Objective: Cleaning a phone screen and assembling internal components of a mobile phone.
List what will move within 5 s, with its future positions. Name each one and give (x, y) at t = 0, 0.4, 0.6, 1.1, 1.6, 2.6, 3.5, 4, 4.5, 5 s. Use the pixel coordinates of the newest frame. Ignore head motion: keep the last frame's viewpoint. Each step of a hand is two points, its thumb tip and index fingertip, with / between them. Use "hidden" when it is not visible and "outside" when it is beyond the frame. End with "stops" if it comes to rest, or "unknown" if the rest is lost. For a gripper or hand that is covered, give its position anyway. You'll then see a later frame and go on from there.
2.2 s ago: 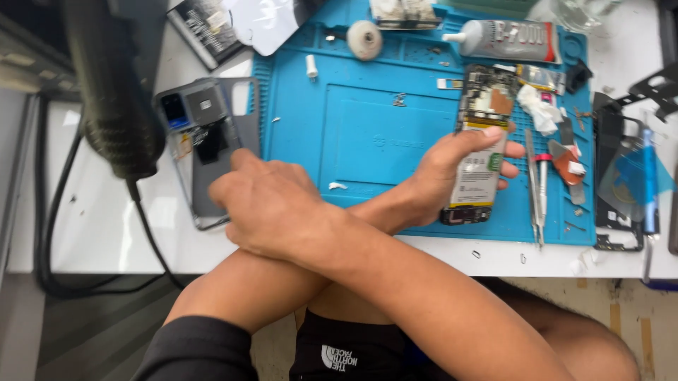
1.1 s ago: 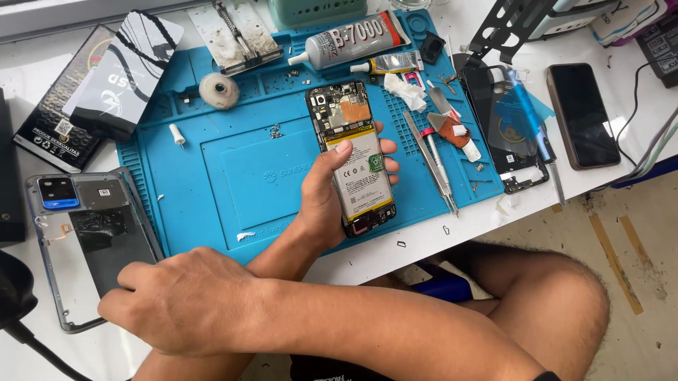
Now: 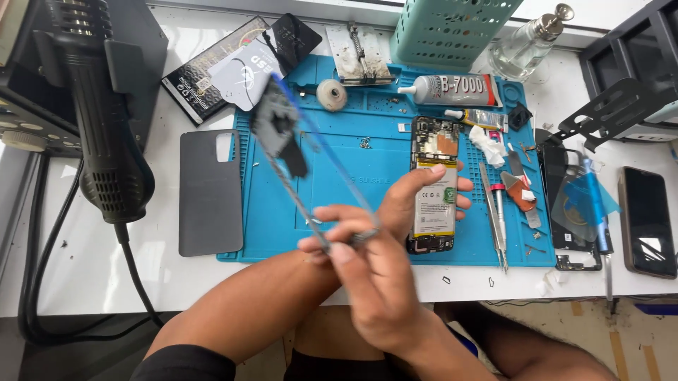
opened phone body with exposed battery: (433, 185) (427, 179) (416, 177) (423, 176) (418, 174) (430, 179) (426, 175) (431, 178) (426, 177) (433, 182)
blue-edged phone midframe with camera cover: (312, 164) (427, 204) (450, 229) (487, 228) (484, 234) (482, 248) (476, 229) (471, 217) (475, 214) (473, 193)
left hand: (440, 169)/(464, 167) (428, 162)/(454, 162) (418, 149)/(447, 168) (425, 150)/(453, 158) (428, 159)/(449, 152) (442, 200)/(464, 161) (426, 154)/(457, 159) (418, 151)/(459, 159) (419, 153)/(457, 158) (410, 149)/(461, 168)
right hand: (341, 248)/(329, 241) (451, 282)/(444, 273) (466, 301)/(458, 292) (467, 298)/(463, 287) (469, 307)/(463, 293) (551, 278)/(491, 238) (490, 263)/(484, 210) (471, 249)/(467, 201) (483, 245)/(481, 199) (471, 223)/(472, 176)

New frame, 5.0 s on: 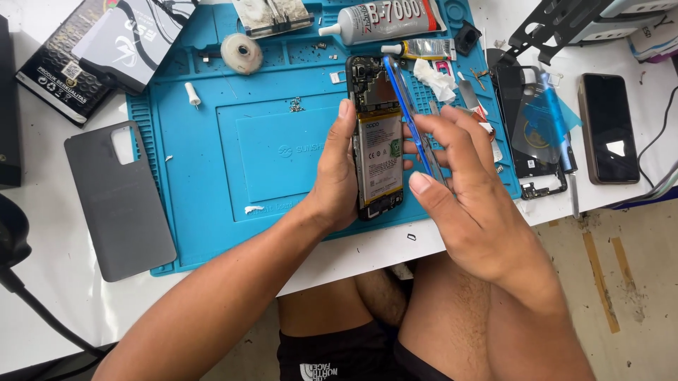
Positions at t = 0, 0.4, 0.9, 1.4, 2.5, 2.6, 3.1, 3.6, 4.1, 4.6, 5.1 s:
blue-edged phone midframe with camera cover: (417, 143) (411, 125) (394, 117) (392, 119) (392, 124) (392, 124) (394, 123) (398, 118) (398, 116) (394, 123) (389, 129)
right hand: (419, 179)/(415, 122) (403, 157)/(401, 106) (385, 149)/(386, 100) (382, 150)/(382, 100) (384, 154)/(381, 112) (385, 154)/(382, 112) (386, 151)/(385, 107) (391, 145)/(388, 102) (389, 145)/(389, 100) (387, 151)/(386, 109) (383, 155)/(379, 113)

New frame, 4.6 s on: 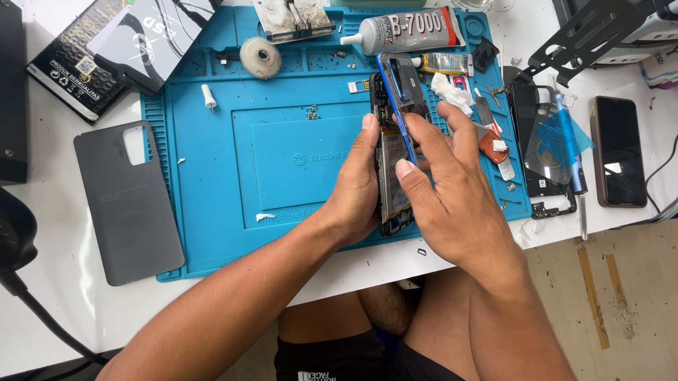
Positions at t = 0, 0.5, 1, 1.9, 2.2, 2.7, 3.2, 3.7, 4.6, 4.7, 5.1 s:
opened phone body with exposed battery: (392, 155) (390, 155) (392, 152) (392, 153) (390, 153) (396, 151) (394, 152) (397, 152) (386, 135) stops
blue-edged phone midframe with camera cover: (413, 138) (408, 143) (409, 143) (405, 146) (405, 147) (400, 150) (399, 151) (401, 151) (386, 134) stops
left hand: (370, 116)/(430, 122) (369, 116)/(426, 116) (374, 118)/(430, 113) (377, 120)/(436, 119) (373, 118)/(433, 118) (373, 123)/(425, 124) (373, 122)/(421, 119) (386, 129)/(423, 126) (363, 111)/(415, 120) (364, 112)/(412, 117) (364, 110)/(418, 124)
right hand: (406, 166)/(405, 123) (401, 169)/(398, 126) (406, 167)/(400, 124) (402, 171)/(399, 127) (403, 170)/(401, 127) (395, 176)/(412, 118) (385, 189)/(421, 115) (392, 195)/(428, 122) (399, 216)/(394, 191) stops

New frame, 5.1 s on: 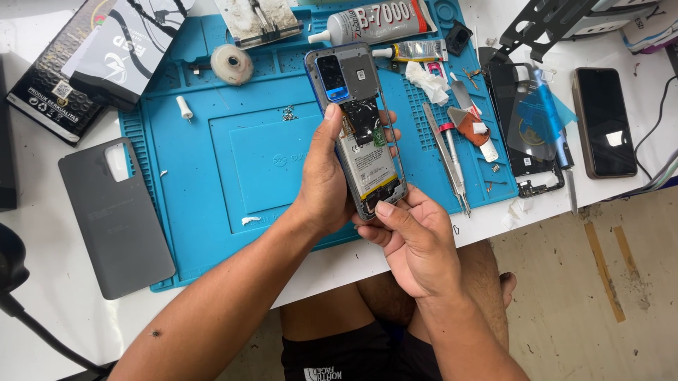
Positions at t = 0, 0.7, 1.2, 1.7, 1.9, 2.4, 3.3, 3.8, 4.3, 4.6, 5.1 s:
opened phone body with exposed battery: (357, 131) (364, 136) (367, 137) (372, 136) (377, 140) (398, 164) (406, 177) (409, 184) stops
blue-edged phone midframe with camera cover: (357, 130) (364, 136) (367, 137) (372, 136) (377, 140) (398, 164) (406, 177) (409, 184) stops
left hand: (330, 105)/(388, 114) (327, 104)/(402, 109) (327, 100)/(407, 111) (329, 102)/(414, 118) (332, 102)/(416, 121) (370, 122)/(442, 158) (386, 135)/(440, 192) (392, 141)/(439, 199) (402, 135)/(449, 187) (412, 131)/(434, 167) (398, 132)/(454, 181)
right hand: (381, 205)/(376, 179) (382, 214)/(377, 185) (414, 210)/(387, 200) (419, 210)/(398, 221) (417, 212)/(388, 212) (481, 137)/(439, 122) (462, 109)/(428, 129) (470, 110)/(435, 131) (469, 114)/(448, 127) (470, 114)/(431, 139) (474, 125)/(436, 142)

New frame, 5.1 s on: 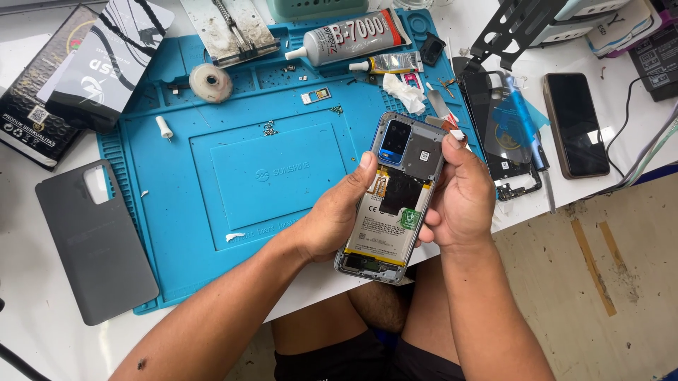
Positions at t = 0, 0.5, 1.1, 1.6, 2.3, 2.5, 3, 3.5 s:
opened phone body with exposed battery: (393, 198) (391, 224) (389, 221) (392, 215) (391, 211) (391, 210) (385, 221) (381, 220)
blue-edged phone midframe with camera cover: (393, 198) (391, 224) (389, 221) (392, 215) (391, 211) (391, 210) (385, 221) (381, 220)
left hand: (376, 149)/(435, 192) (398, 182)/(420, 255) (397, 182)/(417, 250) (401, 174)/(429, 229) (381, 164)/(434, 209) (381, 164)/(433, 208) (389, 181)/(416, 220) (390, 188)/(418, 231)
right hand: (450, 138)/(415, 155) (419, 138)/(399, 162) (421, 145)/(409, 162) (435, 149)/(416, 151) (457, 147)/(429, 161) (453, 147)/(428, 158) (422, 146)/(417, 162) (393, 160)/(396, 160)

